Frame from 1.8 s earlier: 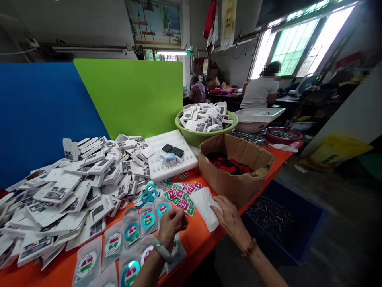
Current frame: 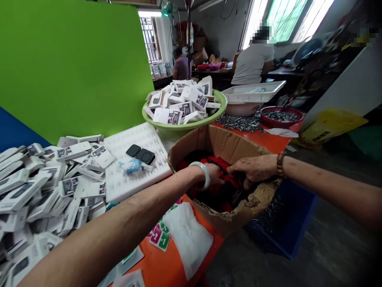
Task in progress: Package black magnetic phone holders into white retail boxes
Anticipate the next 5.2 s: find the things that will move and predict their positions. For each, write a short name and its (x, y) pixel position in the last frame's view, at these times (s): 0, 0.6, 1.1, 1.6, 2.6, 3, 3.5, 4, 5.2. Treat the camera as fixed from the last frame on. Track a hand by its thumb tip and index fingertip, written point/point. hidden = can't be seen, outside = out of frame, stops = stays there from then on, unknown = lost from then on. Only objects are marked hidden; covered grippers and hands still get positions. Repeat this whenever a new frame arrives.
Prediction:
stack of red adhesive pads: (222, 175) (220, 173) (212, 149) (218, 153) (192, 207) outside hidden hidden hidden
left hand: (223, 188)/(216, 182) (215, 177)/(213, 175) (199, 140)/(197, 140) (209, 151)/(206, 142) (186, 176)/(204, 169) outside unknown
right hand: (248, 189)/(235, 183) (239, 181)/(231, 177) (231, 146)/(226, 144) (230, 153)/(227, 149) (186, 187)/(186, 175) outside outside outside unknown

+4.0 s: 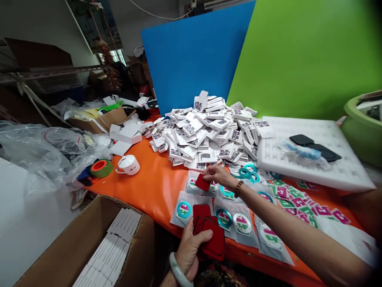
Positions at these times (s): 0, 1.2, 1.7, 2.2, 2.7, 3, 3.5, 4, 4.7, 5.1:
stack of red adhesive pads: (209, 233) (188, 231) (178, 254) (183, 240) (186, 250) (189, 245) (201, 240) (202, 244) (218, 238) (217, 239)
red adhesive pad: (203, 183) (194, 181) stops
red adhesive pad: hidden (196, 219) (184, 209) stops
red adhesive pad: hidden hidden hidden (190, 238) (204, 213) stops
red adhesive pad: hidden hidden hidden hidden hidden hidden (212, 240) (224, 216) stops
red adhesive pad: hidden hidden hidden hidden hidden hidden hidden hidden (228, 241) (251, 220)
left hand: (212, 231)/(206, 213) (195, 233)/(187, 217) (182, 253)/(175, 235) (191, 238)/(184, 223) (191, 247)/(185, 233) (192, 241)/(188, 227) (204, 236)/(198, 223) (205, 238)/(199, 226) (223, 228)/(215, 217) (221, 232)/(214, 222)
right hand: (204, 177)/(205, 177) (196, 212)/(202, 209) (187, 205)/(189, 203) (192, 234)/(197, 229) (206, 208)/(211, 206) (206, 209)/(209, 209) (214, 229)/(220, 230) (225, 209)/(228, 211) (230, 233)/(235, 235) (253, 212)/(256, 215)

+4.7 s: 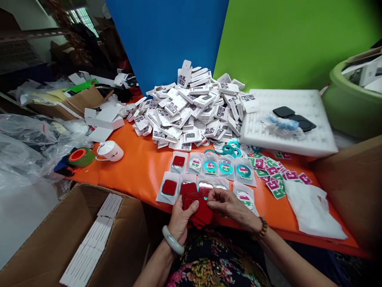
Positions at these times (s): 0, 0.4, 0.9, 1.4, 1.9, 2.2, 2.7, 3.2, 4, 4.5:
stack of red adhesive pads: (196, 210) (195, 210) (201, 208) (210, 208) (217, 213) (215, 212) (221, 195) (200, 193) (187, 190) (193, 195)
red adhesive pad: (204, 210) (227, 191) (223, 194) stops
red adhesive pad: hidden hidden hidden (216, 213) (243, 195) (247, 200) stops
red adhesive pad: hidden hidden hidden hidden hidden hidden (230, 206) (213, 180) (194, 163) (194, 163)
left hand: (199, 201)/(195, 192) (199, 204)/(194, 197) (205, 201)/(198, 193) (211, 199)/(207, 193) (219, 209)/(210, 195) (219, 208)/(210, 195) (230, 197)/(219, 184) (208, 196)/(197, 184) (193, 190)/(184, 182) (197, 191)/(190, 184)
right hand: (205, 204)/(211, 205) (230, 183)/(232, 186) (226, 185)/(226, 188) (222, 204)/(226, 205) (250, 189)/(254, 193) (253, 193)/(256, 197) (236, 202)/(240, 202) (217, 176)/(218, 179) (195, 173)/(199, 176) (210, 164)/(214, 164)

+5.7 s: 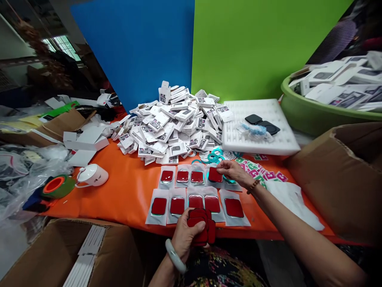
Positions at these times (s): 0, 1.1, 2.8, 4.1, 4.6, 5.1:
stack of red adhesive pads: (201, 226) (208, 222) outside hidden hidden hidden
left hand: (206, 220)/(200, 213) (214, 215)/(206, 207) outside unknown
right hand: (216, 169)/(219, 170) (228, 178)/(231, 180) outside (260, 135)/(264, 124) (247, 127)/(251, 132) (250, 123)/(252, 125)

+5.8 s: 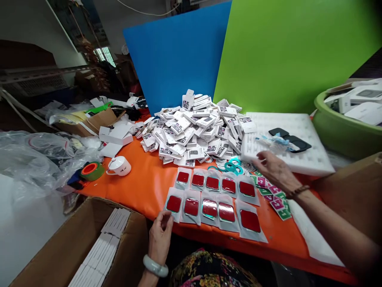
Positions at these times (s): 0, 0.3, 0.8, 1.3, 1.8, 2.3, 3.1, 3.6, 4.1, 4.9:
red adhesive pad: (174, 203) (174, 203) (174, 203) (174, 203) (174, 203) (172, 204) (181, 204) (192, 214) (193, 227) hidden
translucent pouch with magnetic ring: (173, 204) (173, 204) (173, 204) (173, 204) (173, 204) (170, 206) (179, 204) (190, 210) (193, 223) (194, 230)
white retail box: hidden (213, 148) (203, 147) (164, 211) (154, 231) (154, 230) (180, 243) (194, 244) (196, 248) (200, 255)
left hand: (173, 216)/(172, 213) (171, 207)/(170, 198) (170, 207)/(168, 199) (163, 207)/(168, 198) (150, 219)/(158, 215) (149, 219)/(159, 217) (165, 225)/(193, 230) (180, 223)/(204, 233) unknown
right hand: (252, 158)/(257, 157) (214, 163)/(213, 157) (199, 158)/(196, 148) (171, 229)/(171, 203) (179, 192)/(180, 194) (171, 193)/(175, 195) (182, 200)/(178, 191) (190, 209)/(187, 202) (196, 226)/(192, 221) (198, 230)/(198, 238)

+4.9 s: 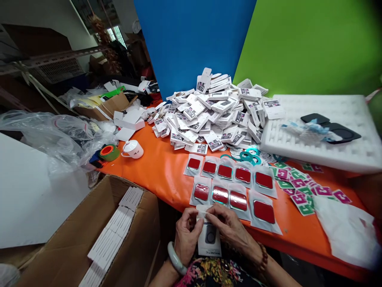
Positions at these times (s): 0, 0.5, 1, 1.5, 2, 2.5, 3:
white retail box: (209, 236) (210, 238) (210, 236) (212, 239) (211, 237) (211, 241) (197, 205)
left hand: (203, 218)/(200, 216) (203, 215)/(203, 224) (204, 211)/(200, 209) (210, 222)/(207, 221) (207, 215)/(204, 216) (206, 227)/(205, 226) (204, 209)/(190, 188)
right hand: (208, 214)/(207, 221) (215, 222)/(212, 219) (212, 215)/(215, 209) (213, 221)/(214, 226) (210, 213)/(213, 219) (211, 227)/(208, 223) (199, 195)/(197, 193)

